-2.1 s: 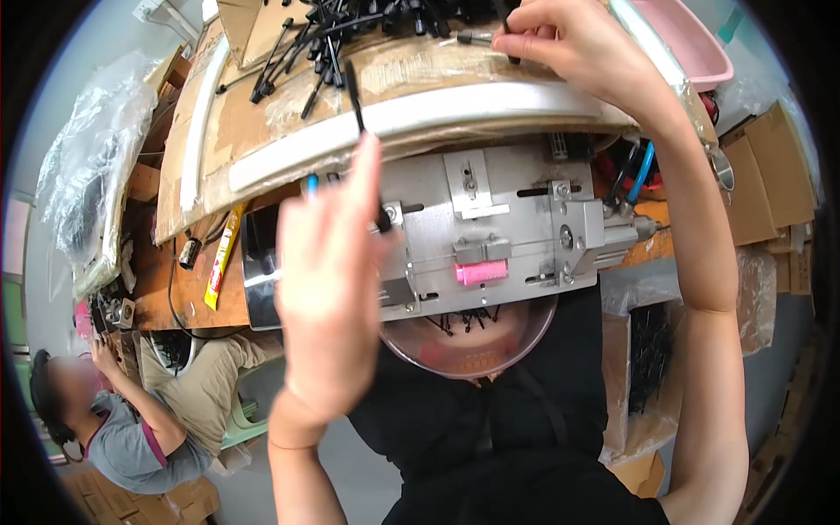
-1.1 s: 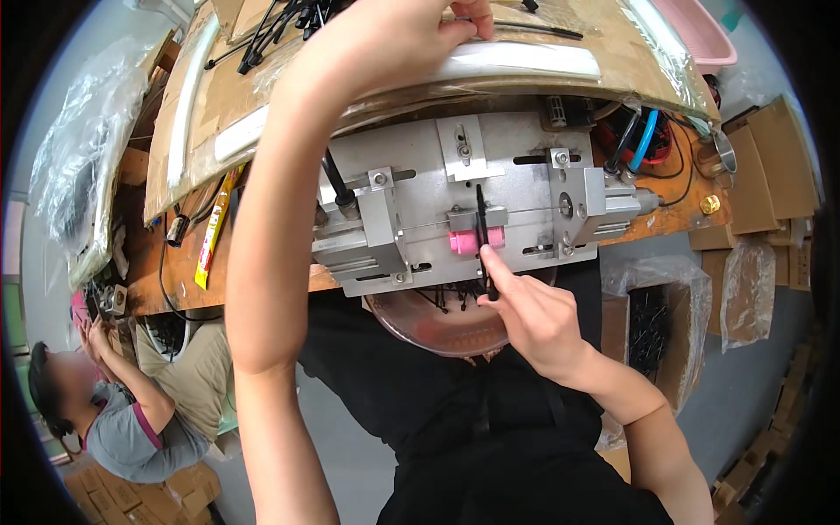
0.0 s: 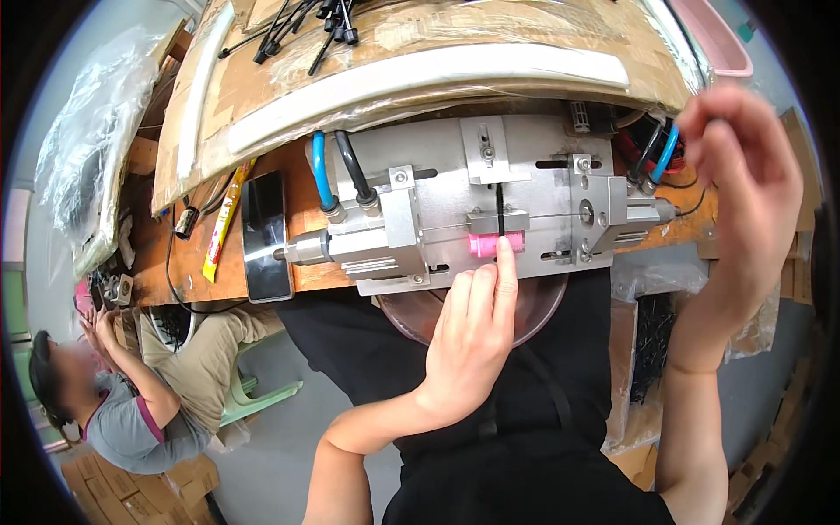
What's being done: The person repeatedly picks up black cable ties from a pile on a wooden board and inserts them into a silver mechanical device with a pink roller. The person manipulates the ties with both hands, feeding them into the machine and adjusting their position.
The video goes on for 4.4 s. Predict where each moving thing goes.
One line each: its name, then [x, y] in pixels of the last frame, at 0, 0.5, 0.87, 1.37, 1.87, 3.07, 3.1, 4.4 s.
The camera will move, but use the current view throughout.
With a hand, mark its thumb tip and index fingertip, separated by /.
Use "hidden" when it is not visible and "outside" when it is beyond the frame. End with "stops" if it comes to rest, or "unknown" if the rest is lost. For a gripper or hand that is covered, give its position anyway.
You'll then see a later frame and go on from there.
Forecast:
black cable tie: [696, 63] [491, 243] [475, 241] hidden hidden hidden hidden hidden
black cable tie: hidden [323, 33] [375, 98] [460, 221] [484, 231] hidden hidden hidden
black cable tie: hidden hidden hidden [633, 14] [642, 147] hidden hidden hidden
black cable tie: hidden hidden hidden hidden hidden [478, 12] [484, 17] [488, 239]
left hand: [489, 297]/[505, 239] [319, 46]/[333, 14] outside [446, 301]/[463, 233] [480, 307]/[489, 237] [359, 40]/[372, 23] [347, 58]/[364, 37] [410, 34]/[415, 26]
right hand: [703, 113]/[696, 84] [493, 300]/[493, 250] [563, 178]/[565, 127] [633, 4]/outside [620, 229]/[633, 185] [517, 12]/[528, 5] [535, 20]/[543, 10] [488, 300]/[491, 243]

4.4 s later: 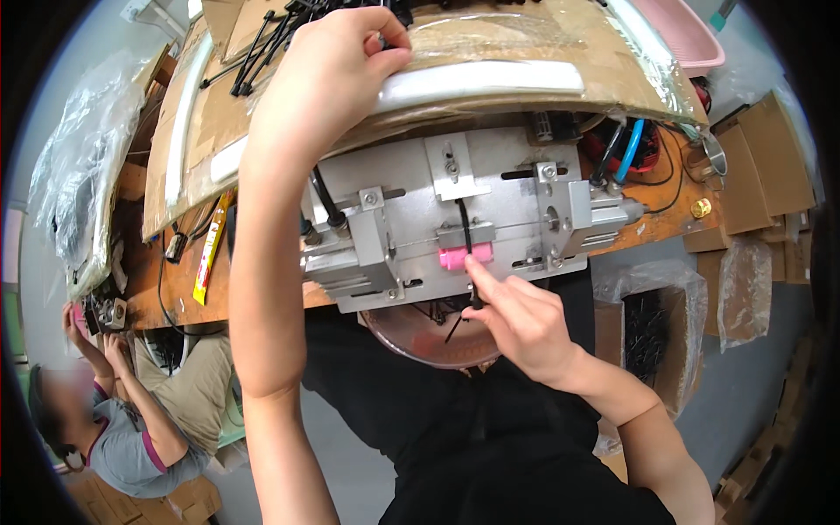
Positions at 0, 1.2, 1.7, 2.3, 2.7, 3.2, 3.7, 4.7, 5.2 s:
black cable tie: [382, 41] [468, 281] hidden hidden hidden hidden hidden hidden hidden
black cable tie: hidden [535, 225] [472, 247] hidden hidden hidden hidden hidden hidden
black cable tie: hidden hidden [393, 74] [469, 243] hidden hidden hidden hidden hidden
black cable tie: hidden hidden hidden hidden hidden [347, 54] [469, 245] hidden hidden
black cable tie: hidden hidden hidden hidden hidden outside [489, 43] [464, 251] hidden
black cable tie: hidden hidden hidden hidden hidden hidden hidden [351, 44] [460, 248]
left hand: [388, 54]/[392, 46] [452, 255]/[474, 176] [393, 151]/[416, 100] [465, 312]/[471, 241] [390, 32]/[389, 15] [336, 148]/[341, 118] [460, 319]/[470, 252] [342, 69]/[359, 39] [451, 320]/[457, 258]
right hand: [471, 309]/[471, 253] [545, 285]/[548, 240] [479, 309]/[475, 258] [536, 288]/[548, 237] outside outside unknown

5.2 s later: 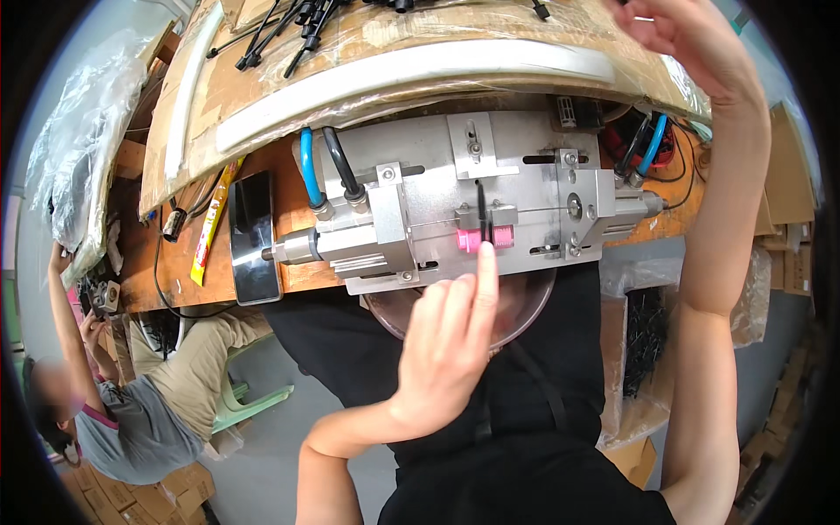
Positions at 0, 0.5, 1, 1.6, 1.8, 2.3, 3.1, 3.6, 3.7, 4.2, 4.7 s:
black cable tie: [483, 231] [494, 266] hidden hidden hidden hidden hidden hidden hidden hidden hidden
black cable tie: hidden [568, 202] [490, 232] hidden hidden hidden hidden hidden hidden hidden hidden
black cable tie: hidden hidden hidden [641, 11] [710, 61] [490, 232] hidden hidden hidden hidden hidden
black cable tie: hidden hidden hidden hidden hidden [390, 5] [483, 232] [488, 194] [488, 194] hidden hidden
black cable tie: hidden hidden hidden hidden hidden hidden hidden [651, 109] [537, 255] [501, 234] [493, 189]
black cable tie: hidden hidden hidden hidden hidden hidden hidden hidden hidden [359, 31] [360, 56]
left hand: [468, 306]/[480, 241] [470, 225]/[490, 144] [390, 5]/outside [493, 299]/[498, 238] [490, 298]/[498, 230] [391, 26]/[395, 4] [463, 309]/[484, 240] [475, 265]/[493, 186] [428, 94]/[432, 39] [356, 44]/[358, 19] [353, 82]/[357, 62]
right hand: outside [555, 275]/[564, 238] [499, 295]/[498, 233] [646, 21]/[632, 7] [678, 150]/[674, 101] [496, 294]/[492, 241] outside [631, 233]/[646, 198] [534, 292]/[546, 250] [500, 292]/[508, 248] [505, 246]/[493, 190]

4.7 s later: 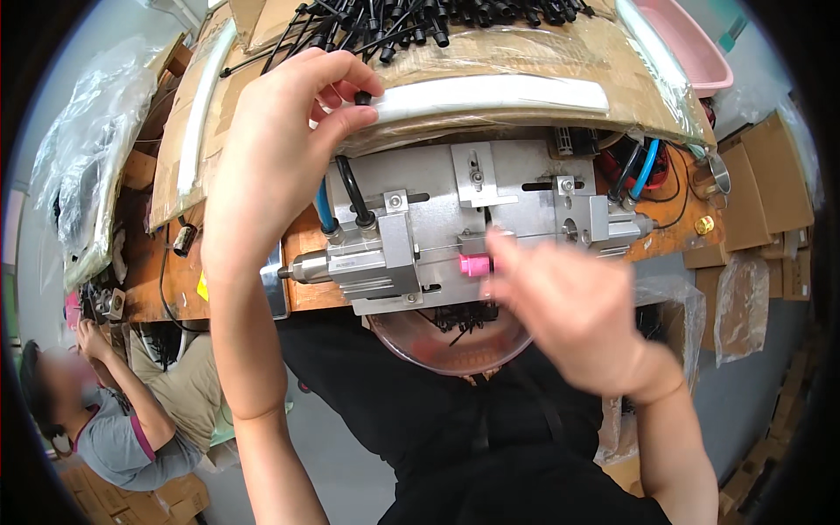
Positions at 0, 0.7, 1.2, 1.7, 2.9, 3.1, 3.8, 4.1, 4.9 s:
black cable tie: [364, 89] [452, 248] [478, 252] hidden hidden hidden hidden hidden hidden
black cable tie: hidden hidden [661, 180] [490, 258] hidden hidden hidden hidden hidden
black cable tie: hidden hidden hidden hidden hidden [417, 42] [486, 251] [496, 257] [496, 257]
black cable tie: hidden hidden hidden hidden hidden hidden [508, 198] [511, 198] [665, 98]
left hand: [357, 114]/[360, 95] [450, 335]/[466, 269] [471, 324]/[486, 251] [347, 77]/[359, 73] [438, 51]/[431, 38] [435, 62]/[428, 46] [478, 324]/[489, 256] [440, 245]/[476, 188] [450, 102]/[428, 87]

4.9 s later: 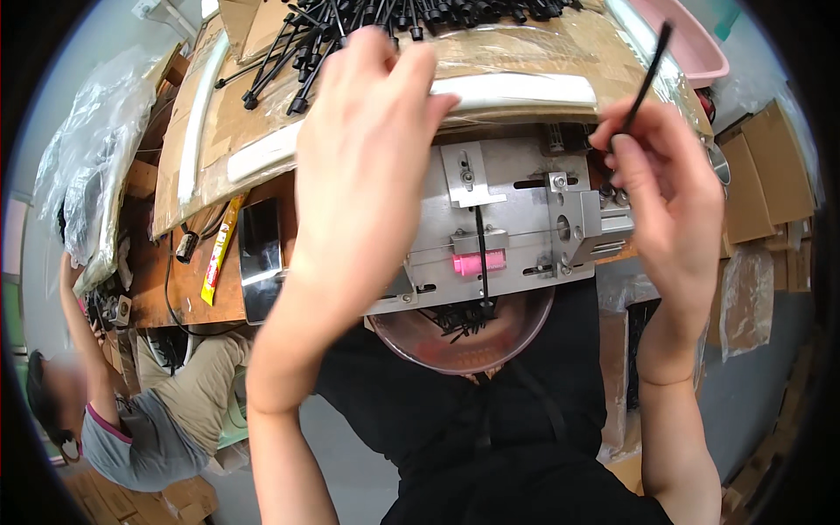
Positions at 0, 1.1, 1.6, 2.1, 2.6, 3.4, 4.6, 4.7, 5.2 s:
black cable tie: [643, 89] [479, 256] hidden hidden hidden hidden hidden hidden hidden
black cable tie: hidden hidden hidden [345, 7] [474, 257] hidden hidden hidden hidden
black cable tie: hidden hidden hidden hidden [685, 40] [468, 261] hidden hidden hidden
black cable tie: hidden hidden hidden hidden hidden [419, 79] [482, 255] [482, 255] hidden
black cable tie: hidden hidden hidden hidden hidden hidden [665, 115] [674, 128] [653, 181]
black cable tie: hidden hidden hidden hidden hidden hidden [433, 58] [430, 104] [475, 252]
left hand: [430, 108]/[407, 96] [467, 345]/[470, 284] [428, 27]/[423, 1] [346, 34]/[359, 17] [470, 328]/[479, 261] [412, 108]/[435, 54] [420, 134]/[435, 84] [428, 206]/[443, 134] [472, 321]/[479, 255]
right hand: [616, 136]/[605, 100] [483, 312]/[479, 262] [470, 8]/outside outside [739, 80]/[699, 40] [486, 321]/[470, 270] [717, 206]/[683, 138] [710, 224]/[686, 163] [619, 288]/[637, 254]

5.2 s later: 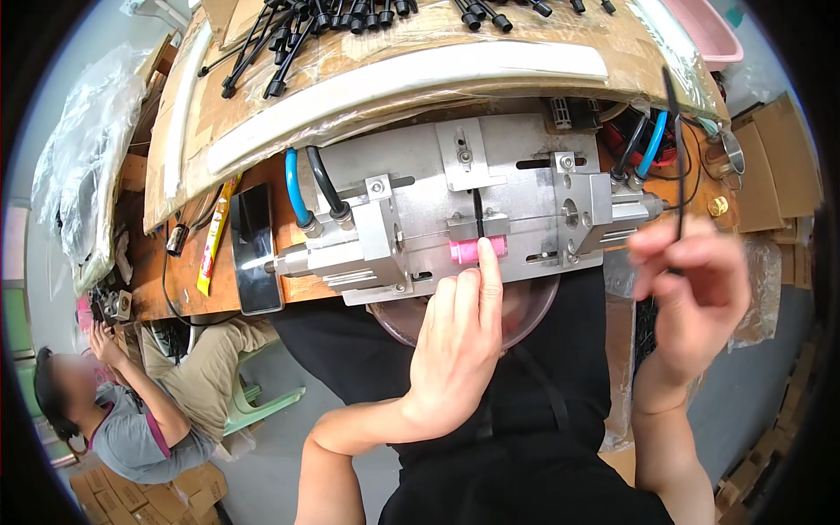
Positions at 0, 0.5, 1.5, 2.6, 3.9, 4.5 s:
black cable tie: [680, 164] [482, 239] hidden hidden hidden hidden
black cable tie: hidden [417, 7] [485, 233] hidden hidden hidden
black cable tie: hidden hidden hidden hidden [483, 241] [488, 261]
left hand: [477, 307]/[485, 237] [402, 7]/outside [480, 303]/[490, 242] [465, 322]/[475, 256] [476, 313]/[488, 249] [335, 62]/[339, 46]
right hand: [638, 283]/[660, 246] [492, 303]/[482, 255] unknown

